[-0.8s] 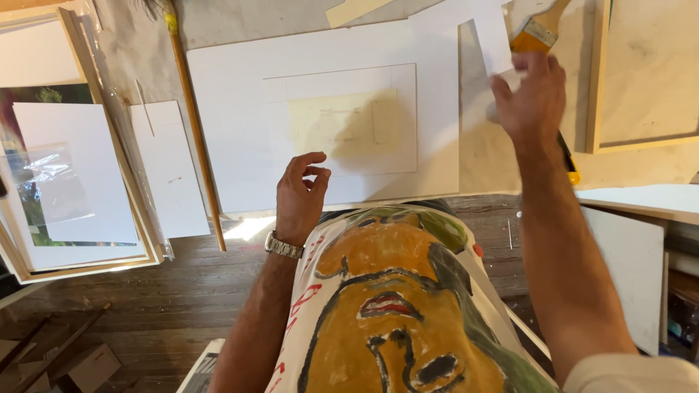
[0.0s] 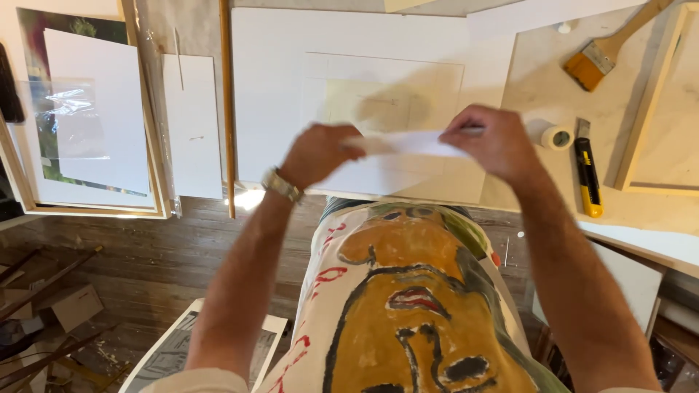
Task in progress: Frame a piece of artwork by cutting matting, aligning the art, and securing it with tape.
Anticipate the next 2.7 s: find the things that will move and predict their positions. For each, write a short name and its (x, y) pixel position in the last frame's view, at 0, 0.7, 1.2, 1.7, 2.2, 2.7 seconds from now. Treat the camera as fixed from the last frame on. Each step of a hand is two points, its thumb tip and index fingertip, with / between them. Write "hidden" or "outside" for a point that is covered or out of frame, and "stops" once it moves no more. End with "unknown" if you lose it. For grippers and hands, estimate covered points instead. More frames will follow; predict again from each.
white mat board strip: (406, 143) (404, 76) (410, 77) (413, 77) (420, 75) (456, 75)
left hand: (367, 151)/(368, 141) (329, 65)/(325, 55) (330, 67)/(328, 59) (334, 63)/(332, 50) (437, 83)/(454, 60) (455, 70)/(457, 51)
right hand: (442, 147)/(443, 135) (469, 75)/(476, 65) (471, 75)/(479, 66) (469, 80)/(478, 66) (472, 80)/(481, 68) (505, 66)/(530, 45)

